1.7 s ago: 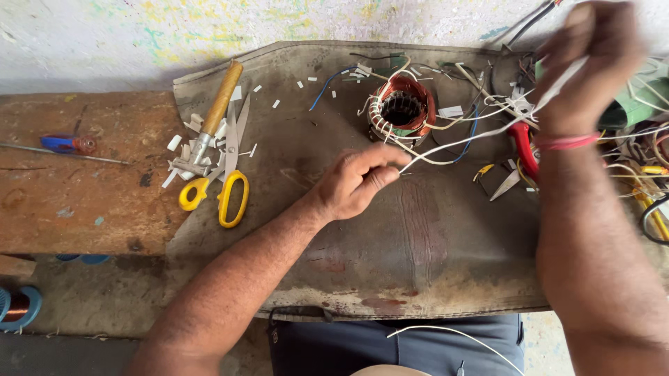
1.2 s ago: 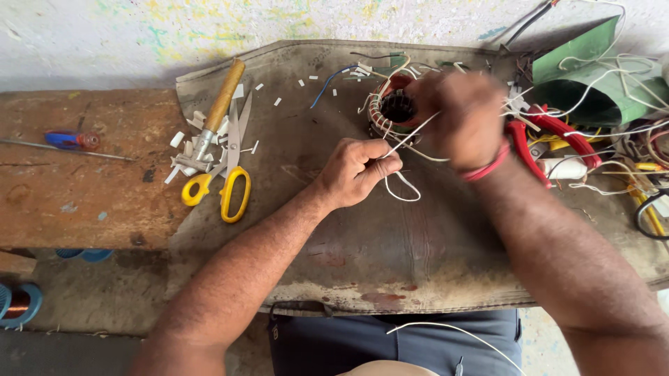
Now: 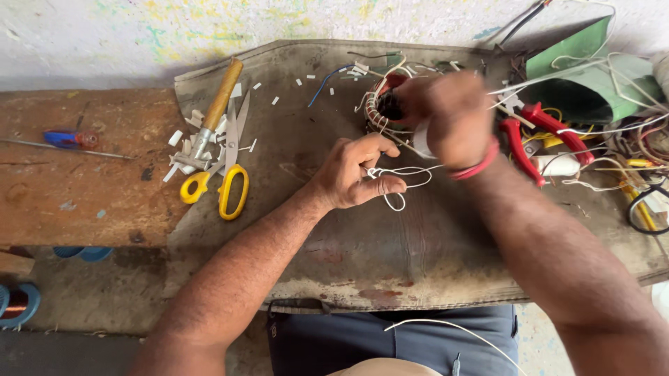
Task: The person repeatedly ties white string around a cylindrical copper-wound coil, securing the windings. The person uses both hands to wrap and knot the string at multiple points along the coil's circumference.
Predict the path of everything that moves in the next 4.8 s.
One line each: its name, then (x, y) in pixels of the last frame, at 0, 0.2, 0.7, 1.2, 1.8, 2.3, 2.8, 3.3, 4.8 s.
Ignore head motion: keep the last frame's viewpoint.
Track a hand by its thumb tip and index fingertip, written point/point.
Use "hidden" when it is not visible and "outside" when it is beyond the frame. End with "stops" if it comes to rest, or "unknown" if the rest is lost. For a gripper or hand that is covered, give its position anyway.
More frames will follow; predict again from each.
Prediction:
white string: (399, 175) (394, 185) (412, 176) (377, 185) (415, 179) (374, 178) (374, 182) (397, 175) (387, 184)
left hand: (399, 184)/(374, 166) (395, 166)/(370, 170) (388, 172)/(371, 178) (368, 151)/(389, 146) (361, 122)/(374, 148) (360, 120)/(387, 138) (381, 138)/(384, 154) (371, 127)/(372, 147) (384, 145)/(385, 145)
right hand: (439, 97)/(428, 96) (382, 122)/(383, 114) (648, 0)/(598, 39) (405, 170)/(385, 171) (490, 189)/(480, 185) (374, 160)/(372, 139) (379, 157)/(390, 163) (412, 185)/(422, 188) (383, 160)/(390, 139)

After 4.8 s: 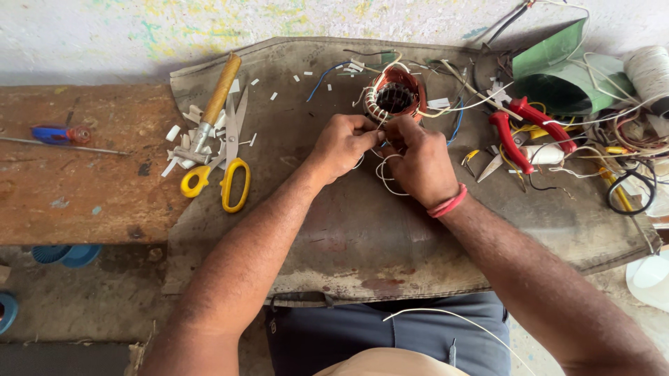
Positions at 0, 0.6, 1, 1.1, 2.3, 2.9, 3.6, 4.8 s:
white string: (385, 170) (390, 166) (408, 162) (408, 158) (402, 169) (394, 175) (399, 158) (386, 142)
right hand: (382, 147)/(388, 126) (398, 191)/(378, 134) (423, 105)/(411, 96) (407, 99)/(390, 93) (408, 232)/(382, 209) (406, 145)/(396, 134) (460, 51)/(475, 23) (417, 127)/(412, 111)

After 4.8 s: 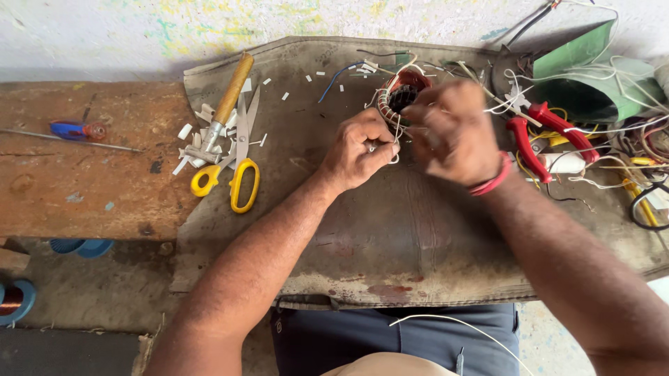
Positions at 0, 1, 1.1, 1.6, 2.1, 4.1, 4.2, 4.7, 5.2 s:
white string: (397, 146) (411, 140) (412, 140) (449, 112) (451, 114) (465, 79) (462, 99) (493, 94) (441, 98)
left hand: (394, 147)/(389, 147) (385, 127)/(394, 115) (387, 129)/(395, 117) (382, 126)/(393, 119) (398, 128)/(390, 122) (395, 126)/(387, 122) (396, 126)/(387, 121) (396, 126)/(386, 122) (396, 141)/(389, 117)
right hand: (430, 132)/(426, 115) (423, 106)/(426, 112) (424, 106)/(426, 114) (411, 159)/(404, 150) (410, 170)/(408, 162) unknown

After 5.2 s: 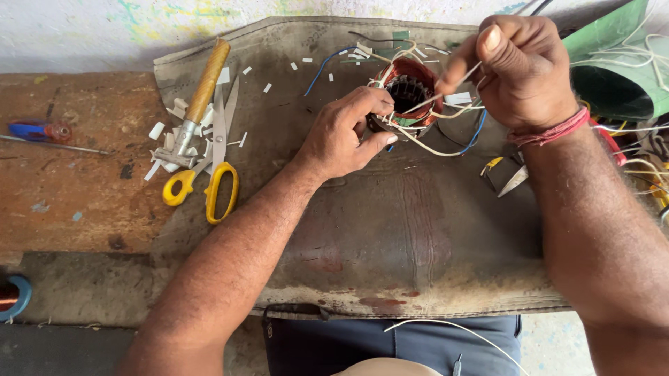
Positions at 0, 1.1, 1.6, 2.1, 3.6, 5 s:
white string: (444, 92) (415, 95) (409, 97) (406, 105) (410, 104) (412, 105)
left hand: (392, 138)/(383, 110) (411, 136)/(392, 106) (410, 136)/(392, 109) (408, 133)/(390, 117) (394, 140)/(393, 101) (392, 94)/(378, 79)
right hand: (475, 40)/(472, 68) (429, 72)/(422, 82) (412, 41)/(412, 70) (397, 46)/(411, 74) (417, 32)/(424, 65) (418, 34)/(422, 66)

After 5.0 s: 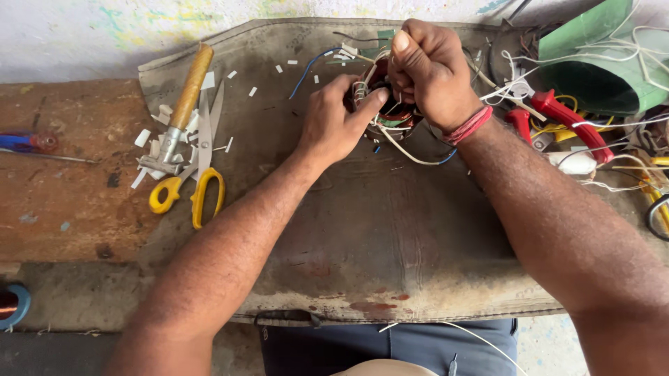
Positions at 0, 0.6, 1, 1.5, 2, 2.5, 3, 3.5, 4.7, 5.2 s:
white string: (395, 106) (392, 106) (392, 107) (387, 103) (435, 119) (427, 114) (424, 113) (423, 120) (431, 114) (434, 115)
left hand: (377, 94)/(363, 80) (366, 103)/(371, 88) (376, 142)/(377, 106) (380, 134)/(372, 111) (377, 126)/(371, 113) (376, 126)/(370, 108) (372, 125)/(371, 114) (375, 125)/(372, 114) (375, 130)/(376, 113) (387, 125)/(380, 118)
right hand: (397, 35)/(404, 67) (404, 42)/(410, 74) (405, 45)/(412, 76) (407, 46)/(411, 75) (350, 135)/(367, 138) (346, 189)/(363, 183) (363, 149)/(373, 157) (345, 188)/(361, 182) (349, 186)/(357, 178) (352, 191)/(355, 176)

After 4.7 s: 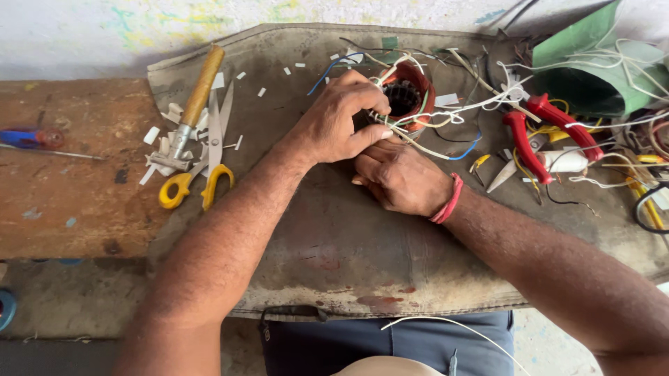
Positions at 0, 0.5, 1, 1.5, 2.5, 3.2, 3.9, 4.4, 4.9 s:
white string: (439, 116) (441, 117) (441, 117) (434, 115) (438, 127) (429, 150) (473, 115) (427, 145) (421, 171)
left hand: (385, 131)/(385, 114) (396, 126)/(389, 120) (389, 117)/(392, 104) (357, 144)/(381, 125) (375, 155)/(375, 161) (383, 165)/(378, 162) (386, 170)/(386, 160) (375, 167)/(372, 168) (386, 165)/(372, 168)
right hand: (359, 184)/(368, 176) (361, 189)/(365, 174) (363, 188)/(376, 179) (369, 199)/(370, 193) unknown

